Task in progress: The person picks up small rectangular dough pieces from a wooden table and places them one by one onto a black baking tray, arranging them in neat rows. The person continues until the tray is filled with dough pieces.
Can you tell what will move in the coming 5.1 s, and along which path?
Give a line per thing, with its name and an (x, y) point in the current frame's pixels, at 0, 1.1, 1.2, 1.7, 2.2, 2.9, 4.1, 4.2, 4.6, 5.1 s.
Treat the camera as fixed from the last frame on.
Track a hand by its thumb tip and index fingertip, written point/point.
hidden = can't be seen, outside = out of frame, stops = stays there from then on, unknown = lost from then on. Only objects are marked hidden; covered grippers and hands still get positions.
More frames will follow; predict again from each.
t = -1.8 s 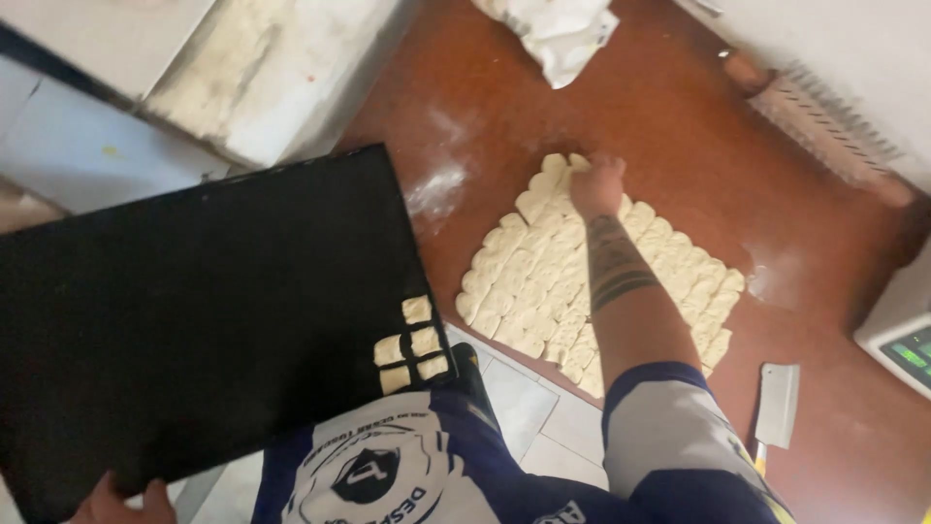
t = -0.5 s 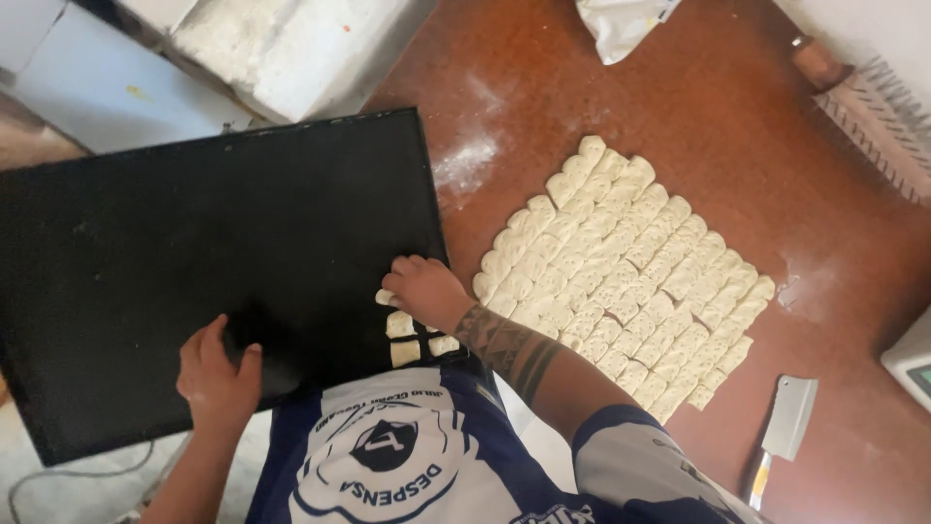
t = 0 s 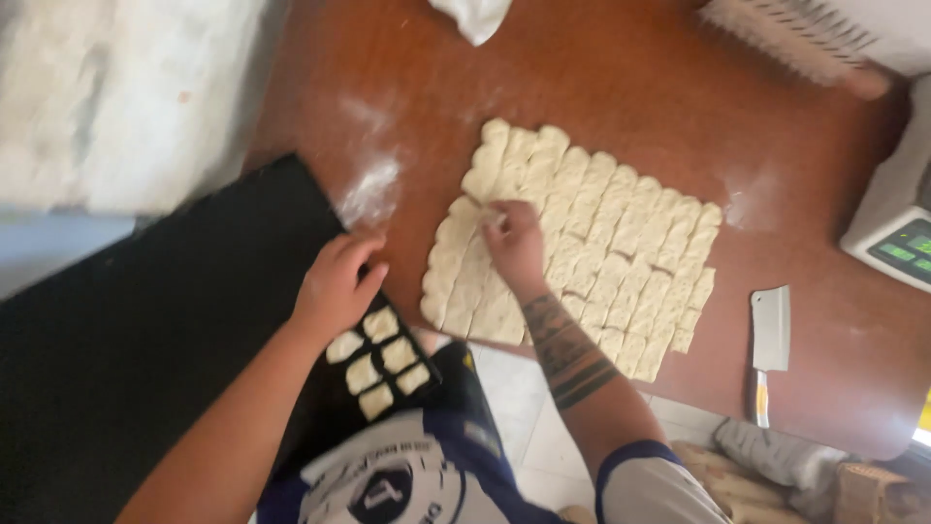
dough piece: hidden (510, 163) (506, 177) (487, 178) (351, 301) (353, 293) stops
dough piece: hidden (496, 148) (492, 169) (433, 171) (315, 317) stops
left hand: (388, 268)/(383, 242) (496, 158)/(488, 141) (486, 179)/(492, 155) (441, 177)/(436, 149) (315, 325)/(312, 307) (293, 278)/(285, 250) (275, 246)/(265, 231) (270, 247)/(269, 235) (402, 222)/(399, 196) (472, 212)/(471, 192)
right hand: (489, 223)/(495, 205) (506, 174)/(518, 151) (505, 187)/(515, 166) (492, 187)/(502, 170) (343, 306)/(333, 291) (332, 259)/(311, 234) (316, 238)/(309, 217) (311, 235)/(298, 218) (444, 196)/(464, 185) (486, 230)/(503, 212)

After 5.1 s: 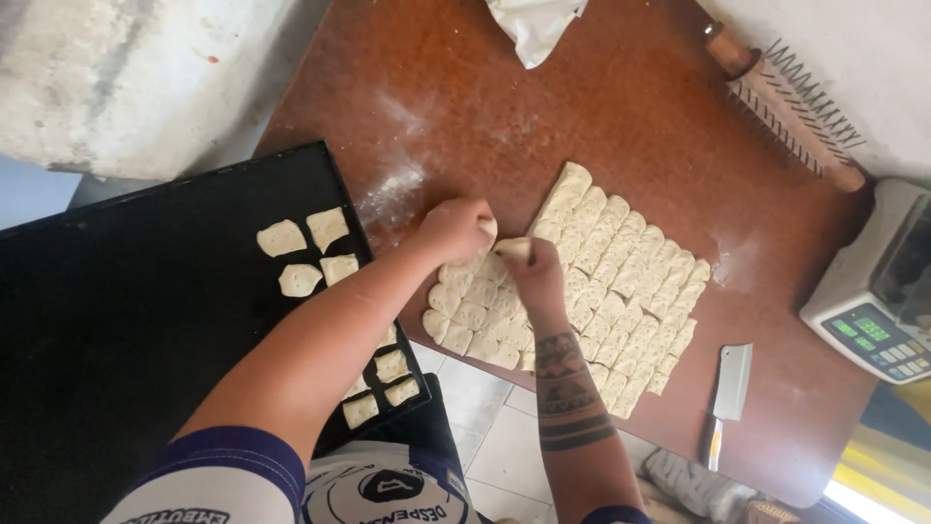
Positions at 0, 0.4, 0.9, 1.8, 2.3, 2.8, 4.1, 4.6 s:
dough piece: (514, 249) (410, 202) (299, 180) (304, 189) stops
dough piece: (487, 227) (318, 187) (264, 189) (254, 200) stops
dough piece: hidden hidden hidden (514, 263) (329, 413) (295, 452) (310, 445) (310, 445)
dough piece: hidden hidden hidden (465, 248) (275, 434) (260, 480) hidden (229, 499)
dough piece: hidden hidden hidden hidden hidden hidden (488, 284) (288, 425)
dough piece: hidden hidden hidden hidden hidden hidden (398, 283) (241, 439)
left hand: (491, 240)/(491, 218) (320, 197)/(308, 175) (258, 194)/(247, 169) (472, 240)/(460, 225) (279, 423)/(286, 390) (263, 471)/(258, 459) (407, 296)/(389, 274) (242, 450)/(241, 427)
right hand: (502, 259)/(519, 243) (406, 210)/(425, 187) (305, 181)/(302, 144) (505, 266)/(511, 276) (334, 424)/(319, 389) (311, 451)/(299, 434) (491, 288)/(497, 282) (294, 427)/(281, 408)

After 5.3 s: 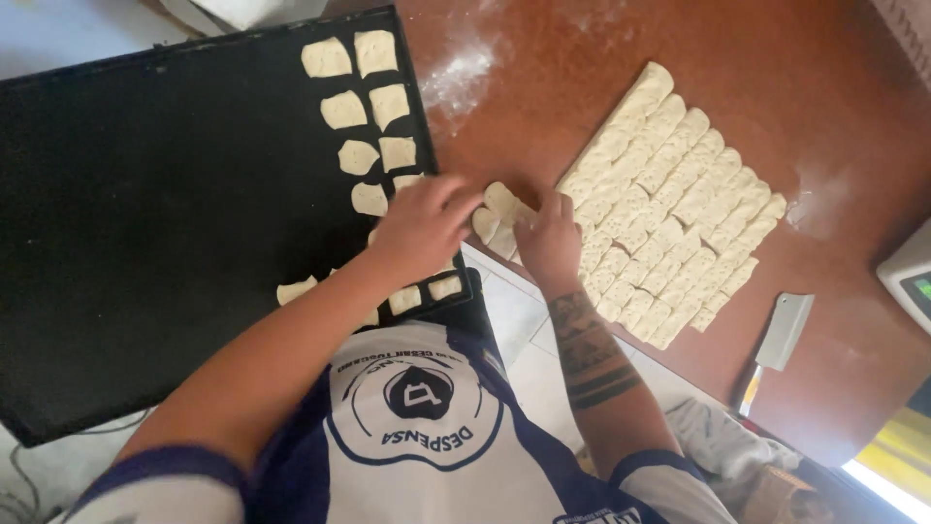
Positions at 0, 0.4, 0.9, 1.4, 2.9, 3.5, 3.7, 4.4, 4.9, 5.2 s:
black baking tray: (204, 211) (204, 211) (204, 211) (204, 211) (204, 211) (204, 211) (204, 211) (238, 228) stops
dough piece: (524, 215) (516, 217) (496, 198) (333, 254) stops
dough piece: (499, 198) (505, 208) (367, 176) (294, 258) stops
dough piece: hidden hidden hidden (494, 241) (346, 215) (320, 206) stops
dough piece: (484, 223) (484, 223) (484, 223) (484, 223) (273, 219) stops
dough piece: hidden hidden hidden (655, 83) (655, 83) (655, 83) (655, 83) (660, 88) (688, 77) (700, 67)
left hand: (469, 228)/(486, 195) (500, 197)/(501, 195) (372, 186)/(368, 163) (287, 267)/(288, 248) (276, 228)/(265, 209) (263, 229)/(242, 189) (255, 242)/(231, 205) (201, 289)/(178, 263) (214, 306)/(186, 277) (213, 302)/(186, 271)
right hand: (520, 224)/(541, 196) (511, 232)/(524, 211) (493, 210)/(503, 185) (332, 253)/(320, 239) (341, 220)/(333, 196) (360, 181)/(358, 153) (607, 102)/(627, 81) (656, 83)/(674, 91) (704, 59)/(698, 85) (728, 40)/(712, 64)

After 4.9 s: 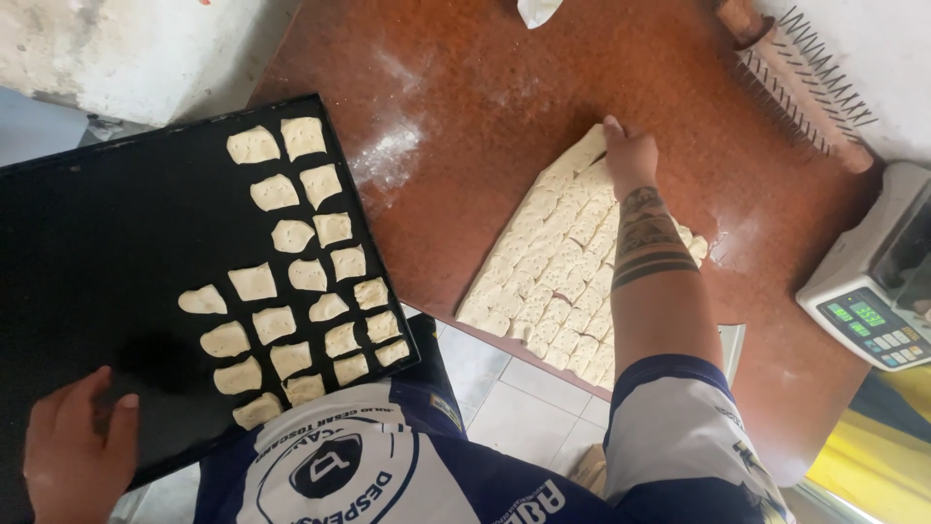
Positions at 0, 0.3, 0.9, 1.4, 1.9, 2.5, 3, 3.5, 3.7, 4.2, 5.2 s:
dough piece: hidden hidden (416, 211) (315, 224) (229, 236) (224, 237) (231, 241) (245, 238) stops
dough piece: (586, 148) (588, 145) (402, 223) (189, 283) (167, 251) (176, 250) (180, 248) (187, 246) stops
dough piece: (602, 132) (611, 124) (565, 84) (565, 84) (565, 84) (565, 84) (565, 84) (565, 84) (565, 84) (512, 98) (519, 124)
dough piece: hidden hidden hidden hidden hidden hidden hidden hidden hidden (590, 161) (616, 171)
left hand: (132, 400)/(100, 371) (131, 396)/(100, 366) (264, 335)/(255, 290) (192, 282)/(190, 270) (170, 255)/(160, 246) (178, 251)/(168, 242) (182, 256)/(170, 243) (164, 249)/(130, 235) (149, 283)/(129, 257) (234, 311)/(232, 292) (522, 135)/(521, 117)
right hand: (610, 120)/(607, 143) (625, 106)/(615, 126) (445, 185)/(439, 189) (165, 248)/(208, 257) (224, 254)/(217, 223) (216, 225)/(202, 230) (234, 256)/(214, 238) (244, 245)/(229, 223) (429, 108)/(429, 86) (522, 126)/(527, 97) (632, 164)/(639, 173)

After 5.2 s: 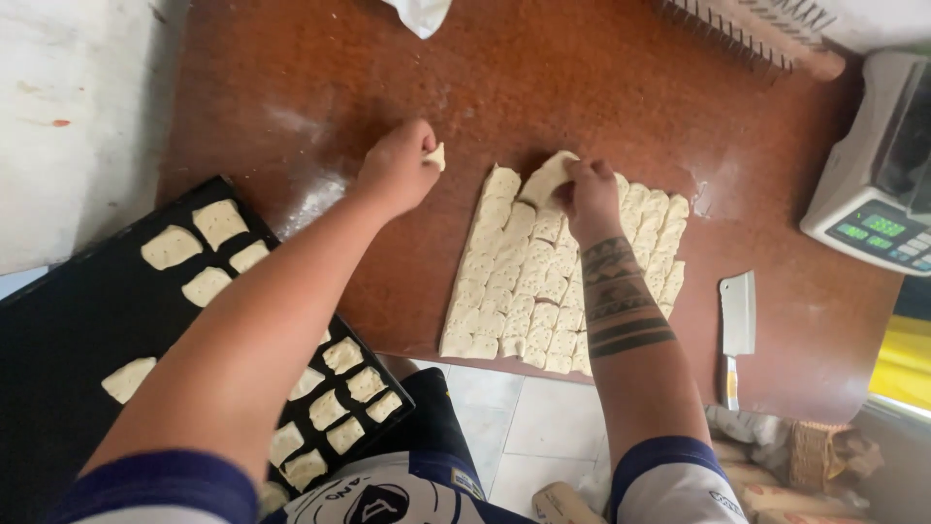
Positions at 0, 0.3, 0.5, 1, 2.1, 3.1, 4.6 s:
dough piece: (435, 156) (318, 271) (247, 341) (93, 352) (85, 355) stops
dough piece: (556, 170) (524, 169) (410, 214) (147, 332) (153, 320) stops
dough piece: hidden hidden hidden hidden hidden (474, 147) (121, 268)
dough piece: hidden hidden hidden hidden (531, 148) hidden (131, 271)
left hand: (437, 170)/(431, 151) (328, 283)/(330, 249) (253, 351)/(250, 322) (103, 359)/(80, 329) (142, 418)/(131, 393) (198, 400)/(179, 376) (46, 307)/(6, 313)
right hand: (570, 159)/(580, 166) (530, 161)/(532, 155) (414, 216)/(417, 197) (149, 336)/(125, 317) (531, 162)/(536, 168) (468, 155)/(484, 148) (180, 334)/(185, 310)

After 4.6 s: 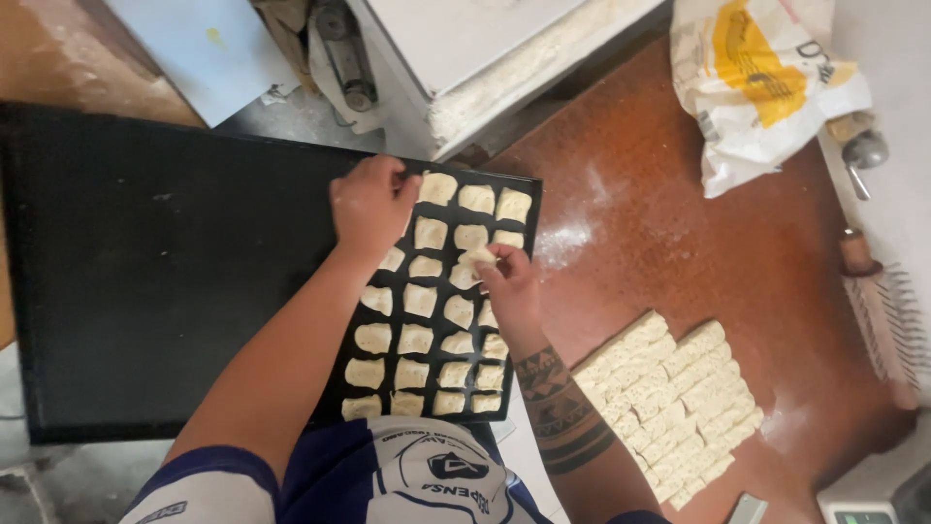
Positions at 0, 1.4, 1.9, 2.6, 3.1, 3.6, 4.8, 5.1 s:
black baking tray: (262, 284) (258, 282) (287, 306) (428, 298) (467, 261) (480, 251) stops
dough piece: (403, 180) (474, 144) (474, 144) (474, 144) (474, 144) (474, 144) (474, 144) hidden
dough piece: hidden hidden hidden hidden hidden hidden (698, 343) (607, 361)
dough piece: hidden hidden hidden hidden hidden hidden (634, 318) (563, 368)
left hand: (416, 184)/(400, 171) (263, 424)/(245, 409) unknown
right hand: (478, 264)/(487, 251) (529, 401)/(506, 410) (549, 406)/(535, 411) (711, 272)/(703, 302) (734, 259)/(720, 273) (723, 380)/(718, 367) (700, 351)/(703, 341) (610, 362)/(603, 342)

